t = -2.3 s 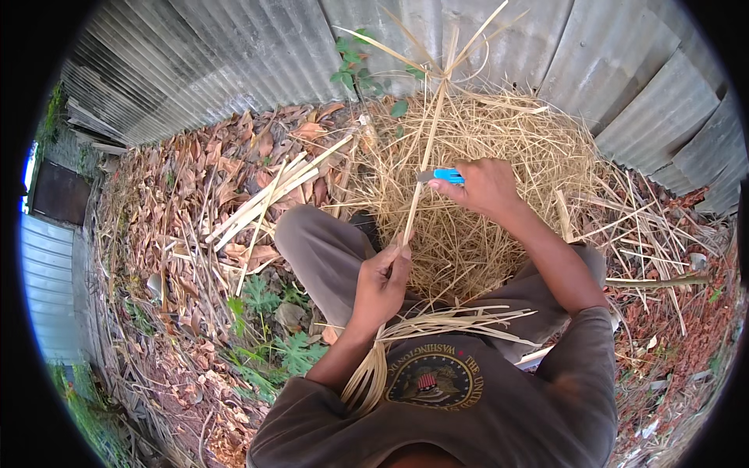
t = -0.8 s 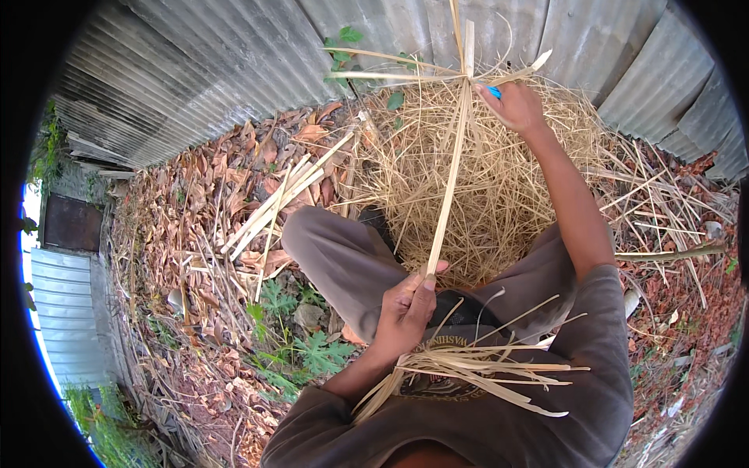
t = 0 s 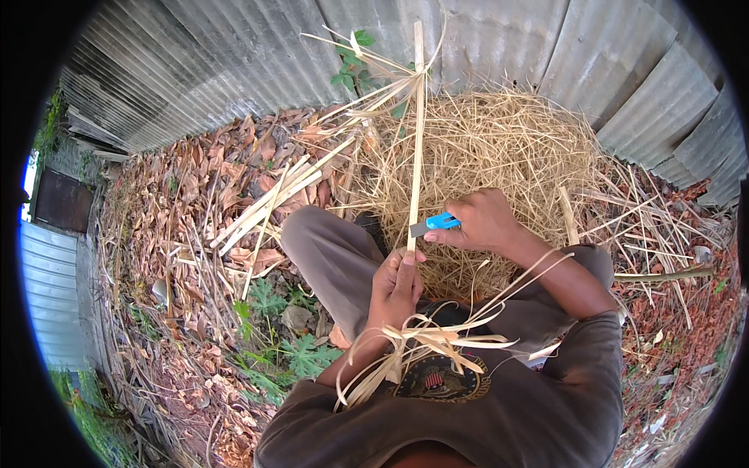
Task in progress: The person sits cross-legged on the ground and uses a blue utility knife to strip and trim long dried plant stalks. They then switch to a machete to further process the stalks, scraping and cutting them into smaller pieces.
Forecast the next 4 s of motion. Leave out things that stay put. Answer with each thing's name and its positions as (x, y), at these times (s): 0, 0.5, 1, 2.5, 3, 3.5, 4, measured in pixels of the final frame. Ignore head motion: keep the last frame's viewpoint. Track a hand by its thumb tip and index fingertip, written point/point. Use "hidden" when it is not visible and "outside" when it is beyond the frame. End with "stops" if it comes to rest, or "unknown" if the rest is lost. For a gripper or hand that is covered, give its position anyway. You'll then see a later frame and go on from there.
long dried stalk with frayed ends: (414, 211) (421, 209) (454, 234) (422, 218) (450, 234) (431, 213) (413, 197)
blue utility knife: (445, 221) (445, 214) (502, 120) (449, 191) (491, 129) (484, 148) (439, 209)
left hand: (409, 255)/(423, 260) (419, 263)/(423, 264) (439, 299)/(442, 298) (414, 276)/(429, 285) (428, 299)/(437, 309) (417, 272)/(423, 278) (409, 254)/(410, 241)
right hand: (429, 239)/(463, 220) (429, 238)/(461, 210) (486, 119)/(509, 130) (435, 197)/(467, 190) (473, 132)/(500, 141) (481, 117)/(491, 160) (421, 229)/(456, 207)

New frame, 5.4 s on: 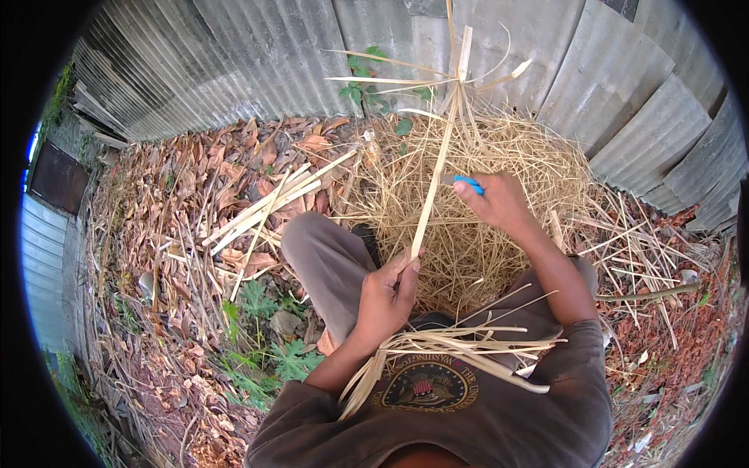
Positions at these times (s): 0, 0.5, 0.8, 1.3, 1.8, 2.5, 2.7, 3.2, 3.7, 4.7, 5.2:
long dried stalk with frayed ends: (426, 213) (427, 211) (431, 211) (451, 238) (422, 220) (427, 231) (433, 231) (437, 229) (429, 222) (444, 234) (447, 249)
blue utility knife: (470, 185) (444, 230) (450, 218) (501, 147) (471, 189) (454, 206) (468, 181) (491, 159) (464, 192) (480, 170) (493, 163)
left hand: (414, 266)/(421, 251) (415, 266)/(417, 246) (415, 266)/(416, 246) (428, 304)/(426, 292) (414, 272)/(421, 259) (420, 280)/(427, 268) (428, 284)/(433, 268) (423, 292)/(432, 281) (422, 275)/(428, 259) (430, 295)/(439, 286) (431, 311)/(441, 299)
right hand: (454, 188)/(476, 198) (427, 243)/(461, 227) (431, 239)/(466, 216) (481, 147)/(502, 158) (453, 199)/(482, 201) (436, 219)/(469, 213) (452, 184)/(481, 186) (473, 157)/(496, 174) (444, 204)/(474, 200) (460, 175)/(491, 187) (475, 165)/(498, 178)

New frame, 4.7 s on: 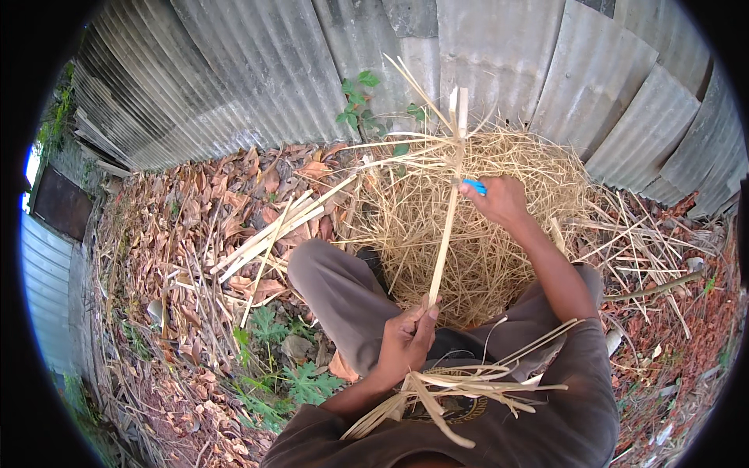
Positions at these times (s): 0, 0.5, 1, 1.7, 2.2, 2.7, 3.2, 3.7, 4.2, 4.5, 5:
long dried stalk with frayed ends: (444, 252) (448, 266) (429, 242) (475, 179) (514, 169) (455, 74) (525, 184) (489, 214) (480, 196) (467, 214) (462, 219)
blue utility knife: (475, 186) (487, 178) (492, 193) (553, 230) (533, 133) (487, 85) (526, 178) (584, 217) (499, 219) (497, 208) (492, 205)
left hand: (434, 311)/(442, 301) (437, 326)/(445, 314) (407, 291)/(410, 267) (452, 236)/(460, 218) (492, 237)/(490, 203) (424, 82)/(456, 10) (468, 234)/(468, 246) (450, 266)/(458, 290) (429, 270)/(435, 300) (427, 274)/(422, 302) (425, 288)/(421, 316)
right hand: (456, 194)/(487, 202) (470, 182)/(494, 192) (489, 157)/(497, 196) (547, 218)/(535, 244) (498, 134)/(512, 155) (509, 87)/(506, 87) (537, 176)/(542, 163) (582, 196)/(564, 230) (479, 225)/(511, 219) (476, 219)/(509, 218) (472, 222)/(515, 207)

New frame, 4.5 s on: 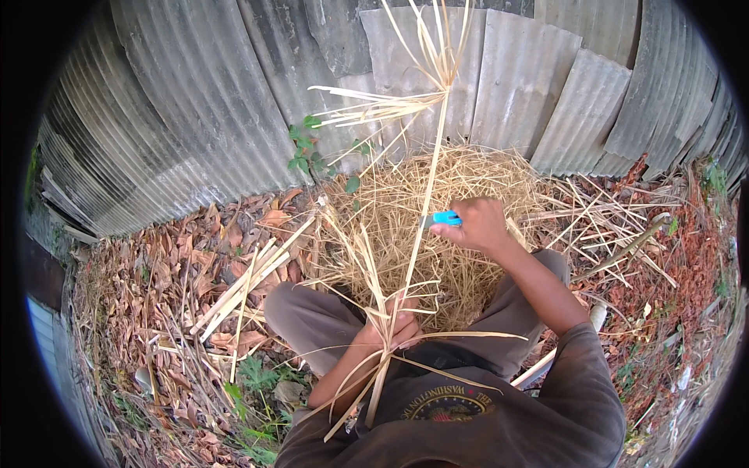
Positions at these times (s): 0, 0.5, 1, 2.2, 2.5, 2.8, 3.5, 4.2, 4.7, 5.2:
long dried stalk with frayed ends: (421, 228) (417, 233) (428, 251) (432, 253) (428, 254) (423, 256) (433, 269) (413, 262) (415, 267) (418, 270)
blue utility knife: (448, 218) (443, 216) (463, 164) (456, 252) (449, 258) (453, 229) (478, 186) (494, 256) (447, 225) (439, 253)
left hand: (396, 290)/(397, 316) (397, 303)/(399, 328) (403, 326)/(401, 352) (408, 325)/(408, 356) (405, 332)/(406, 364) (402, 334)/(409, 365) (411, 332)/(414, 360) (404, 325)/(402, 342) (404, 335)/(402, 351) (407, 339)/(403, 354)
right hand: (431, 231)/(462, 224) (427, 234)/(465, 213) (441, 184)/(474, 182) (436, 268)/(470, 250) (433, 273)/(469, 251) (437, 247)/(469, 223) (464, 180)/(479, 205) (469, 277)/(512, 256) (428, 247)/(468, 233) (425, 267)/(462, 246)

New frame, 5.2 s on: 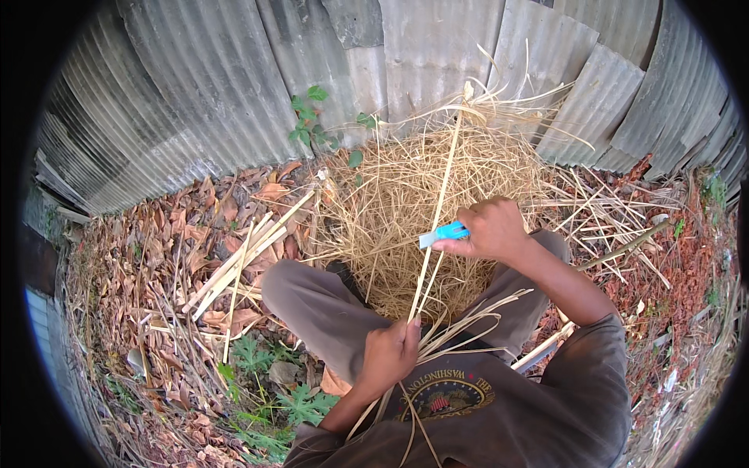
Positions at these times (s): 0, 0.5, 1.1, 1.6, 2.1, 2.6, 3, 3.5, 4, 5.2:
long dried stalk with frayed ends: (428, 249) (449, 245) (441, 249) (433, 247) (434, 245) (425, 250) (440, 246) (447, 252) (352, 244) (379, 198)
blue utility knife: (452, 232) (504, 140) (474, 210) (470, 213) (473, 183) (475, 185) (478, 182) (496, 153) (577, 266) hidden
left hand: (415, 321)/(410, 337) (424, 333)/(418, 345) (419, 329)/(419, 352) (411, 329)/(412, 354) (413, 335)/(413, 359) (404, 330)/(406, 352) (418, 334)/(419, 353) (422, 334)/(421, 354) (351, 286)/(363, 306) (380, 230)/(382, 239)
right hand: (437, 246)/(475, 226) (482, 144)/(508, 147) (457, 225)/(493, 216) (454, 229)/(487, 216) (454, 201)/(494, 188) (457, 195)/(489, 196) (460, 195)/(493, 188) (482, 155)/(510, 166) (575, 257)/(569, 274) (498, 375)/(501, 379)

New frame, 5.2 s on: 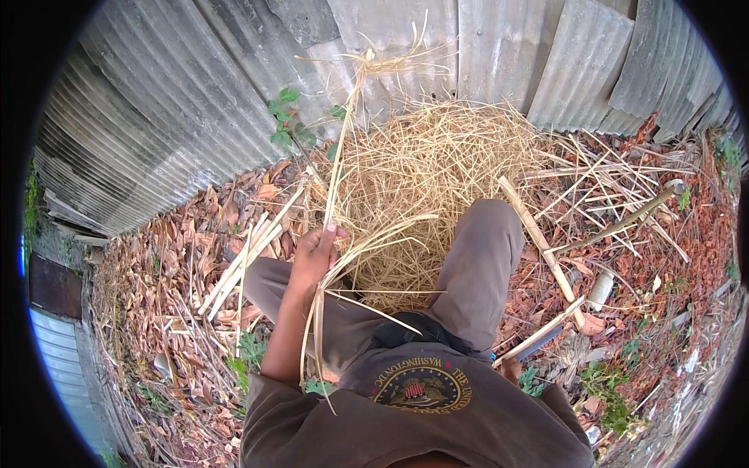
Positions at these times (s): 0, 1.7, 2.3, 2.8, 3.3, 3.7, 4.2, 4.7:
long dried stalk with frayed ends: (332, 193) (310, 136) (267, 158) (300, 154) (295, 171) (285, 167) (293, 166) (282, 170)
machete: (537, 344) (377, 203) (355, 205) (362, 220) (367, 232) (374, 235) (378, 239) (364, 223)
left hand: (334, 225)/(341, 232) (299, 129)/(298, 134) (257, 145)/(266, 142) (284, 139)/(297, 135) (280, 182)/(275, 153) (206, 130)/(213, 129) (231, 112)/(247, 111) (212, 117)/(247, 121)
right hand: (503, 359)/(507, 363) (401, 240)/(403, 243) (380, 243)/(387, 246) (391, 253)/(399, 262) (392, 258)/(401, 265) (397, 260)/(406, 265) (400, 264)/(408, 270) (396, 259)/(401, 267)

